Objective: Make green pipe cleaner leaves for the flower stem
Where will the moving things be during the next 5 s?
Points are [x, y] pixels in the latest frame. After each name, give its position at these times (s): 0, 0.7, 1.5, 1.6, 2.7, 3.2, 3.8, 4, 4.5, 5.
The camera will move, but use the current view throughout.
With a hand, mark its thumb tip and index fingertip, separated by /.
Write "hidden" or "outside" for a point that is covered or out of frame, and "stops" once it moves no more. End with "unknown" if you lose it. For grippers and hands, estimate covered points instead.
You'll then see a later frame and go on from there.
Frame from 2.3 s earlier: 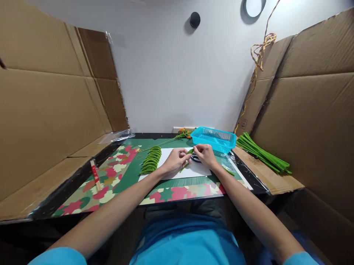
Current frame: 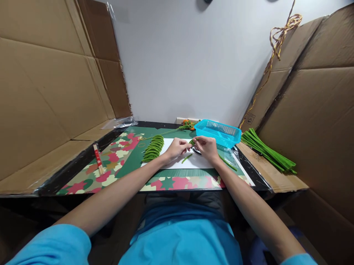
left hand: [194, 145]/[189, 151] [192, 142]/[188, 150] [193, 143]/[190, 149] [192, 141]/[190, 146] [183, 146]/[181, 148] [187, 145]/[186, 147] [187, 145]/[185, 147] [187, 144]/[184, 147] [193, 145]/[189, 147] [192, 144]/[187, 147]
right hand: [193, 139]/[192, 142] [194, 138]/[191, 139] [200, 137]/[197, 142] [202, 136]/[198, 141] [196, 141]/[192, 140] [190, 142]/[187, 143] [189, 144]/[187, 145] [188, 146]/[187, 144] [191, 142]/[189, 139] [191, 142]/[189, 142]

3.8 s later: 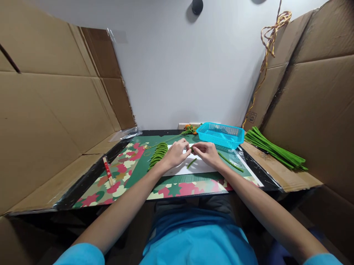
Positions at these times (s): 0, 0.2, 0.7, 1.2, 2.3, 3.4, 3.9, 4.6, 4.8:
curved green pipe cleaner leaf: [191, 149] [191, 148] [194, 145] [195, 146] [196, 146] [195, 148] [193, 146] [177, 144] [175, 146]
left hand: [191, 149]/[189, 152] [191, 149]/[187, 151] [197, 149]/[193, 152] [196, 148]/[191, 152] [195, 148]/[194, 145] [196, 149]/[193, 150] [190, 147]/[189, 147] [172, 146]/[173, 147] [172, 146]/[173, 147]
right hand: [192, 148]/[191, 149] [191, 150]/[191, 149] [194, 146]/[192, 144] [195, 146]/[193, 146] [195, 145]/[194, 145] [196, 147]/[194, 148] [196, 147]/[192, 145] [194, 153]/[194, 157] [196, 153]/[194, 153]

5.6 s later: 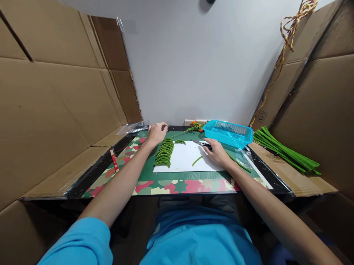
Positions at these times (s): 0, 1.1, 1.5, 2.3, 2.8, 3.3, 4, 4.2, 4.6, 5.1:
short green pipe cleaner piece: [197, 160] [197, 160] [197, 160] [197, 160] [197, 160] [197, 160] [211, 171] [208, 172] [210, 169] [207, 171]
left hand: [168, 127]/[170, 129] [182, 139]/[181, 144] [178, 129]/[180, 134] [165, 127]/[164, 127] [168, 117]/[171, 118] [198, 162]/[195, 161] [209, 173]/[205, 179] [208, 171]/[204, 178] [207, 170]/[206, 174] [205, 168]/[205, 174]
right hand: [204, 147]/[201, 139] [205, 143]/[207, 127] [213, 139]/[210, 130] [207, 135]/[211, 147] [254, 124]/[240, 133] [236, 165]/[231, 172] [216, 169]/[215, 161] [210, 167]/[208, 169] [217, 168]/[216, 167] [213, 170]/[212, 169]

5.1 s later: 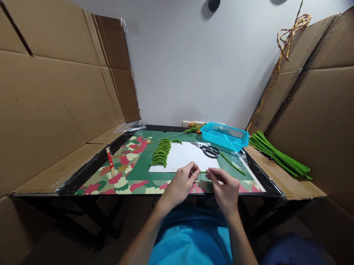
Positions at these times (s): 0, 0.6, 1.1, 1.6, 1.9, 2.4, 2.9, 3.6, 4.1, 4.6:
left hand: [201, 170]/[200, 175] [200, 170]/[200, 175] [199, 171]/[201, 174] [197, 171]/[201, 175] [194, 173]/[201, 174] [198, 170]/[200, 174] [199, 171]/[200, 176] [200, 170]/[200, 175] [197, 170]/[198, 174] [197, 168]/[197, 172]

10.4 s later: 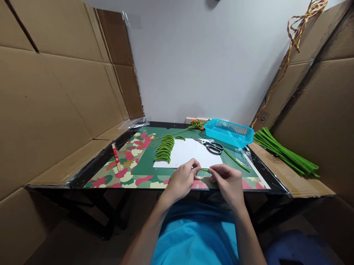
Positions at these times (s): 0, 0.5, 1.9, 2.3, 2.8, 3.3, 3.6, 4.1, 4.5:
short green pipe cleaner piece: [205, 169] [204, 169] [204, 168] [203, 169] [202, 169] [204, 169] [204, 170] [202, 170] [212, 167]
right hand: [210, 168]/[209, 170] [209, 170]/[208, 171] [209, 169]/[208, 172] [208, 170]/[208, 173] [207, 171]/[206, 174] [209, 170]/[209, 173] [208, 170]/[208, 172] [205, 172]/[203, 175] [210, 166]/[209, 171]

